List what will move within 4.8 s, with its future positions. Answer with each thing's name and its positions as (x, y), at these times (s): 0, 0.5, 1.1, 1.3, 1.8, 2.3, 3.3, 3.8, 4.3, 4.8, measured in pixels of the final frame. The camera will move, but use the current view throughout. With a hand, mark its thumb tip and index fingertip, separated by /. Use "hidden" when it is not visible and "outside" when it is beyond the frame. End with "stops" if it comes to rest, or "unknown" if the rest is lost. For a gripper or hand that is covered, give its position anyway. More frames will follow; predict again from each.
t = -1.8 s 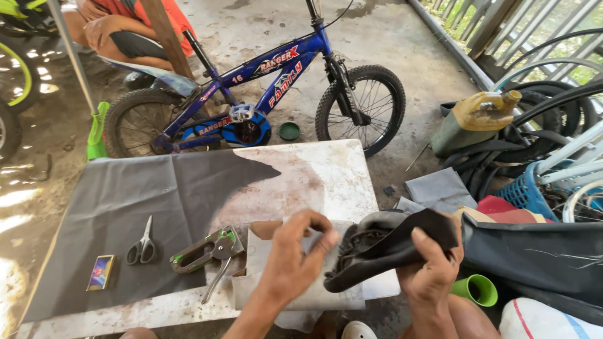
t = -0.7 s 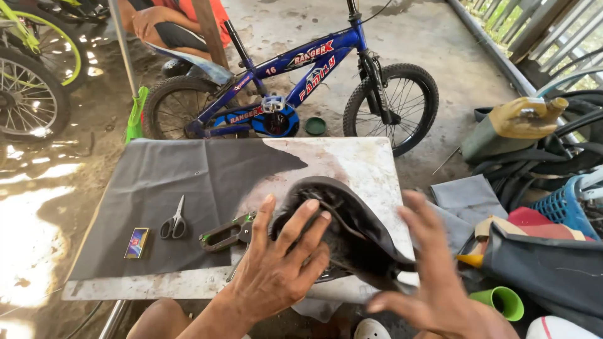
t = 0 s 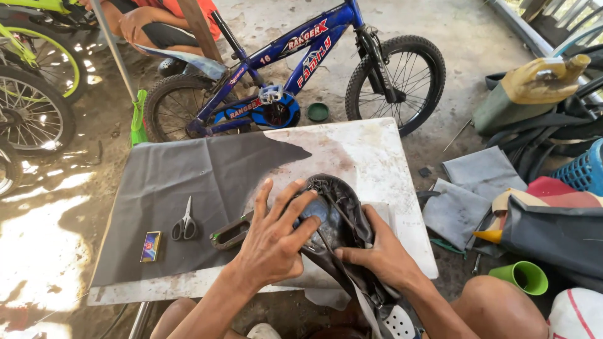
black bicycle saddle with vinyl cover: (339, 231) (341, 209) (328, 212) (326, 211) (326, 210) (327, 211) (326, 217) (321, 223) (325, 224) (327, 213)
green and metal staple gun: (231, 235) (231, 235) (258, 218) (249, 240) (325, 269) (333, 263) (335, 244) (332, 241) (330, 249) (327, 261)
left hand: (293, 245)/(315, 224) (262, 267)/(243, 240) (245, 251)/(237, 230) (247, 269)/(239, 254) (325, 303)/(309, 293) (332, 292)/(318, 289) (344, 271)/(325, 279) (337, 267)/(324, 274) (335, 278)/(325, 280) (335, 290)/(320, 285)
right hand: (334, 256)/(344, 218) (351, 232)/(362, 200) (336, 256)/(350, 187) (336, 244)/(348, 183) (344, 229)/(345, 190) (343, 229)/(344, 201) (352, 239)/(345, 215) (355, 248)/(344, 220) (357, 247)/(349, 223) (357, 236)/(351, 208)

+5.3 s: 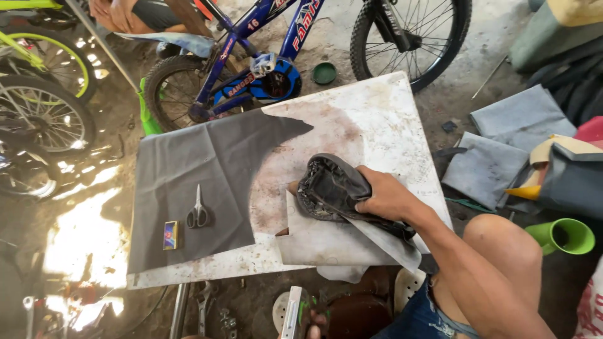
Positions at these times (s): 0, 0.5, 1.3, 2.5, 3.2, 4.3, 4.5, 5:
black bicycle saddle with vinyl cover: (339, 191) (339, 187) (349, 190) (330, 195) (332, 199) (332, 204) (330, 205) (335, 195)
green and metal staple gun: (296, 315) (532, 137) (308, 205) (325, 253) (332, 250) (330, 247) (330, 247) (276, 255)
left hand: (318, 312)/(311, 297) (564, 166)/(513, 148) (331, 233)/(322, 209) (337, 261)/(330, 257) (342, 250)/(335, 257) (338, 253)/(333, 260) (338, 251)/(331, 258) (296, 278)/(275, 270)
right hand: (361, 206)/(357, 178) (361, 205)/(360, 174) (357, 211)/(359, 168) (343, 226)/(354, 191) (348, 227)/(356, 196) (360, 224)/(357, 204) (362, 224)/(359, 202) (356, 218)/(361, 171)

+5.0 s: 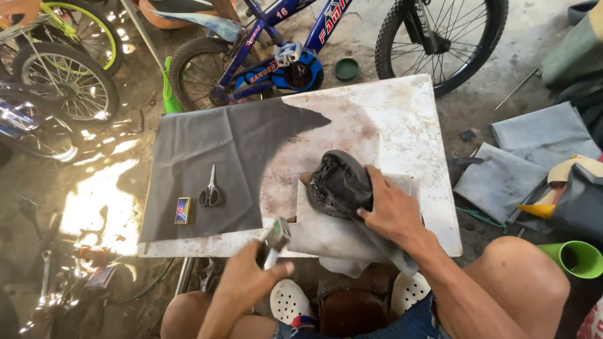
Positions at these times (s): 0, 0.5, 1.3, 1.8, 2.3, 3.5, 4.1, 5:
black bicycle saddle with vinyl cover: (341, 188) (351, 199) (345, 201) (343, 196) (342, 194) (346, 196) stops
green and metal staple gun: (274, 243) (276, 187) (257, 199) stops
left hand: (293, 267)/(272, 257) (292, 206)/(262, 187) (316, 223)/(327, 221) (330, 232)/(337, 223) (336, 231)/(342, 222) (343, 231)/(340, 223) (346, 232)/(345, 223) (336, 231)/(331, 208)
right hand: (360, 213)/(370, 166) (371, 245)/(381, 217) (363, 221)/(365, 215) (356, 226)/(359, 220) (356, 226)/(360, 220) (359, 226)/(364, 221) (359, 226)/(364, 220) (375, 221)/(375, 211)

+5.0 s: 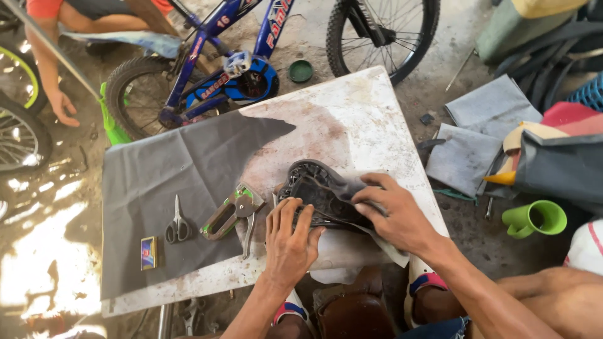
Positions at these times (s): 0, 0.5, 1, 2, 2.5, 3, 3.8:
black bicycle saddle with vinyl cover: (325, 196) (316, 200) (335, 194) (324, 231) (326, 231) (337, 221) (347, 211)
left hand: (321, 230)/(311, 207) (287, 235)/(283, 202) (274, 211)/(248, 174) (304, 266)/(304, 224) (315, 262)/(320, 222) (316, 265)/(296, 230) (267, 248)/(250, 236)
right hand: (358, 211)/(356, 201) (350, 240)/(348, 218) (371, 225)/(356, 206) (361, 264)/(362, 185) (350, 257)/(356, 232) (367, 252)/(358, 243) (378, 241)/(371, 235)

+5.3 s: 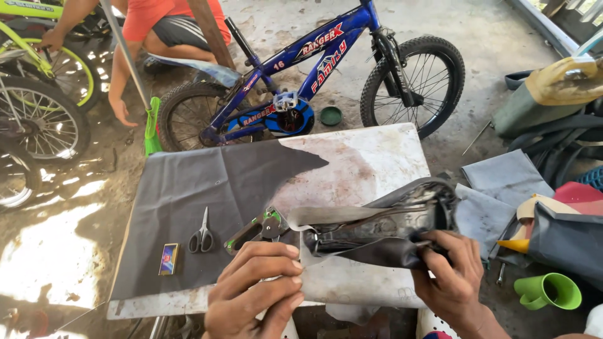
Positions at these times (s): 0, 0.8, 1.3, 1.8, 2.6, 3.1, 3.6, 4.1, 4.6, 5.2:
black bicycle saddle with vinyl cover: (386, 229) (406, 270) (360, 244) (351, 255) (356, 257) (358, 271) (354, 271) (349, 252) (352, 240) (353, 239)
left hand: (308, 291)/(299, 280) (348, 312)/(342, 303) (320, 261)/(321, 248) (317, 233)/(312, 227) (330, 230)/(322, 223) (341, 254)/(325, 222) (347, 263)/(326, 251) (342, 247)/(325, 240) (347, 252)/(327, 246) (337, 244)/(322, 242)
right hand: (417, 257)/(423, 250) (426, 301)/(434, 303) (389, 282)/(398, 259) (370, 284)/(374, 235) (364, 249)/(361, 242) (346, 251)/(352, 251) (333, 242)/(339, 253) (362, 282)/(374, 251) (371, 270)/(377, 253) (379, 278)/(380, 259)

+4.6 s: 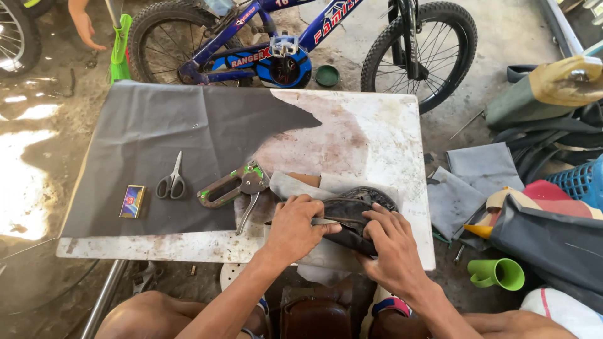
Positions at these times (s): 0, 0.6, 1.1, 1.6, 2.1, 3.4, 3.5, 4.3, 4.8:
black bicycle saddle with vinyl cover: (346, 218) (346, 218) (345, 220) (347, 219) (350, 216) (348, 214) (347, 213) (331, 215) (338, 219)
left hand: (340, 231)/(319, 221) (329, 221)/(314, 217) (328, 220)/(315, 218) (352, 252)/(326, 228) (346, 244)/(333, 236) (338, 227)/(330, 220) (336, 224)/(330, 216) (318, 200)/(316, 199) (324, 233)/(312, 197)
right hand: (360, 250)/(371, 236) (365, 259)/(370, 241) (360, 260)/(368, 241) (355, 263)/(368, 249) (352, 261)/(366, 248) (352, 250)/(361, 229) (340, 245)/(351, 210) (325, 219)/(327, 211) (337, 207)/(343, 208)

